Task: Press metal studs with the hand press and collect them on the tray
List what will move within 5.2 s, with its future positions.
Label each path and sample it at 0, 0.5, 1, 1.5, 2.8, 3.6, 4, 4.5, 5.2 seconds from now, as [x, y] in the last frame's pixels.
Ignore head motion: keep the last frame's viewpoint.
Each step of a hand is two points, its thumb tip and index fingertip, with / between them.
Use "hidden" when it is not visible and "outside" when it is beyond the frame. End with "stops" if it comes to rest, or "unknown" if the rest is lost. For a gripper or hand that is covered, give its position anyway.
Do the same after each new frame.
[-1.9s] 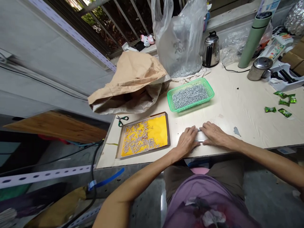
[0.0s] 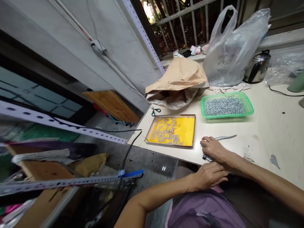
left hand: [220, 168]/[222, 163] [173, 128]/[173, 129] [183, 133]/[184, 134] [206, 152]/[204, 154] [205, 153]/[204, 156] [228, 156]/[228, 145] [229, 154]/[227, 147] [228, 154]/[228, 151] [232, 165]/[235, 161]
right hand: [203, 151]/[205, 154] [213, 107]/[211, 104] [226, 146]/[223, 148] [227, 157]/[225, 155] [226, 157]/[222, 139] [228, 153]/[227, 145] [229, 150]/[231, 148] [229, 150]/[230, 144] [211, 144]/[210, 145]

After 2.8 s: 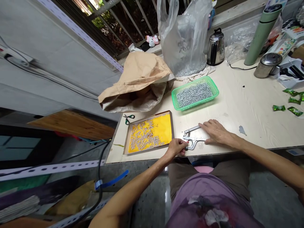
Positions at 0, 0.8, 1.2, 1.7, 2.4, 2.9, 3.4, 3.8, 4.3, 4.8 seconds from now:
silver hand press pliers: [194, 137] [195, 136] [191, 137] [189, 135] [187, 138] [172, 138] stops
small metal stud: hidden hidden hidden hidden hidden hidden hidden [153, 133] [154, 136] [157, 139]
left hand: [187, 144]/[186, 147] [206, 140]/[205, 129] [208, 137]/[205, 131] [206, 138]/[206, 134] [211, 146]/[213, 141] [167, 141]/[171, 139] [155, 136]/[155, 138] [154, 133]/[155, 133] [156, 137]/[155, 137] [159, 139]/[159, 139]
right hand: [205, 141]/[198, 126] [207, 137]/[205, 129] [206, 134]/[208, 131] [206, 134]/[206, 128] [190, 134]/[189, 134] [181, 111]/[180, 112] [171, 119]/[172, 122] [152, 132]/[154, 132] [155, 134]/[156, 136] [162, 130]/[159, 131]

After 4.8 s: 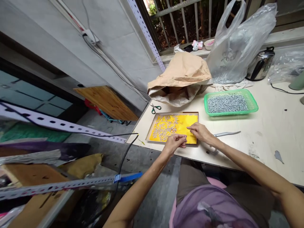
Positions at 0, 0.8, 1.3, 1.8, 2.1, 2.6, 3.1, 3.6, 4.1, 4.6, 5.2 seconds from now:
silver hand press pliers: [217, 141] [226, 144] [228, 145] [227, 145] [228, 145] [235, 145] [231, 143] [223, 145] [223, 142] [220, 145] [219, 145]
small metal stud: [186, 137] [210, 148] [210, 149] [210, 149] [210, 147] hidden hidden hidden hidden hidden hidden
left hand: [189, 137]/[186, 137] [209, 148]/[209, 151] [209, 150]/[208, 153] [210, 150]/[209, 153] [210, 148]/[208, 152] [229, 152]/[232, 141] [231, 148]/[228, 148] [237, 166]/[241, 156] [232, 176]/[234, 172] [179, 132]/[179, 135] [210, 148]/[209, 151]
right hand: [190, 130]/[186, 130] [233, 154]/[230, 156] [233, 155]/[230, 156] [232, 157]/[228, 135] [233, 154]/[231, 141] [233, 154]/[233, 143] [234, 147]/[234, 149] [236, 136]/[236, 137] [207, 146]/[208, 149] [222, 106]/[219, 101] [232, 153]/[228, 152]

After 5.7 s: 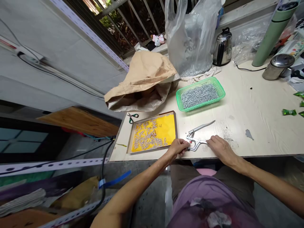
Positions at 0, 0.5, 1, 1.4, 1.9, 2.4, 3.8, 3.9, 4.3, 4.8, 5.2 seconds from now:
silver hand press pliers: [197, 138] [197, 138] [196, 138] [197, 137] [202, 136] [205, 136] [200, 137] [198, 137] [197, 141] stops
left hand: [190, 144]/[188, 146] [193, 146]/[189, 148] [194, 146]/[189, 147] [194, 146]/[188, 147] [204, 143]/[204, 135] [209, 142]/[209, 132] [218, 155]/[219, 143] [220, 158]/[220, 149] [167, 139]/[169, 140] [162, 137]/[163, 139] [189, 143]/[189, 146]
right hand: [211, 143]/[209, 146] [210, 144]/[208, 146] [209, 149]/[204, 125] [210, 145]/[204, 125] [210, 143]/[207, 133] [214, 141]/[212, 132] [188, 148]/[188, 147] [186, 146]/[187, 147] [182, 99]/[180, 97] [203, 140]/[201, 143] [211, 147]/[210, 147]

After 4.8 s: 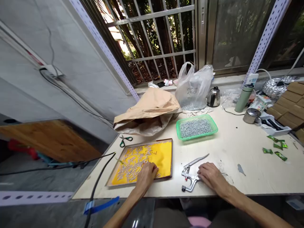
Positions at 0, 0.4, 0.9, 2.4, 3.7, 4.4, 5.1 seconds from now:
silver hand press pliers: [193, 174] [193, 175] [193, 174] [201, 174] [195, 170] [193, 172] [193, 172]
left hand: [156, 167]/[156, 170] [185, 175]/[184, 179] [189, 180]/[185, 186] [204, 180]/[206, 167] [214, 194]/[213, 178] [160, 157]/[161, 157] [145, 158]/[147, 159]
right hand: [199, 173]/[198, 175] [207, 181]/[206, 182] [208, 179]/[208, 184] [209, 181]/[206, 169] [188, 178]/[187, 178] [188, 127]/[185, 122] [209, 163]/[206, 162]

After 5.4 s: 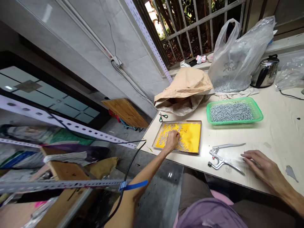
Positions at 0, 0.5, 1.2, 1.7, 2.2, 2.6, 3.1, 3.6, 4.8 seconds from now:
silver hand press pliers: [222, 157] [223, 157] [222, 157] [221, 156] [228, 156] [226, 158] [223, 157] [219, 156] [218, 157]
left hand: [178, 135]/[180, 136] [214, 158]/[212, 161] [215, 162]/[209, 164] [215, 162]/[209, 164] [232, 168]/[233, 157] [238, 169]/[234, 156] [237, 168]/[233, 158] [233, 172]/[237, 173] [178, 129]/[179, 131]
right hand: [246, 158]/[241, 156] [246, 167]/[239, 166] [239, 172]/[236, 159] [237, 168]/[233, 146] [240, 164]/[232, 150] [238, 161]/[236, 158] [236, 163]/[236, 160] [237, 144]/[237, 146] [218, 119]/[218, 117]

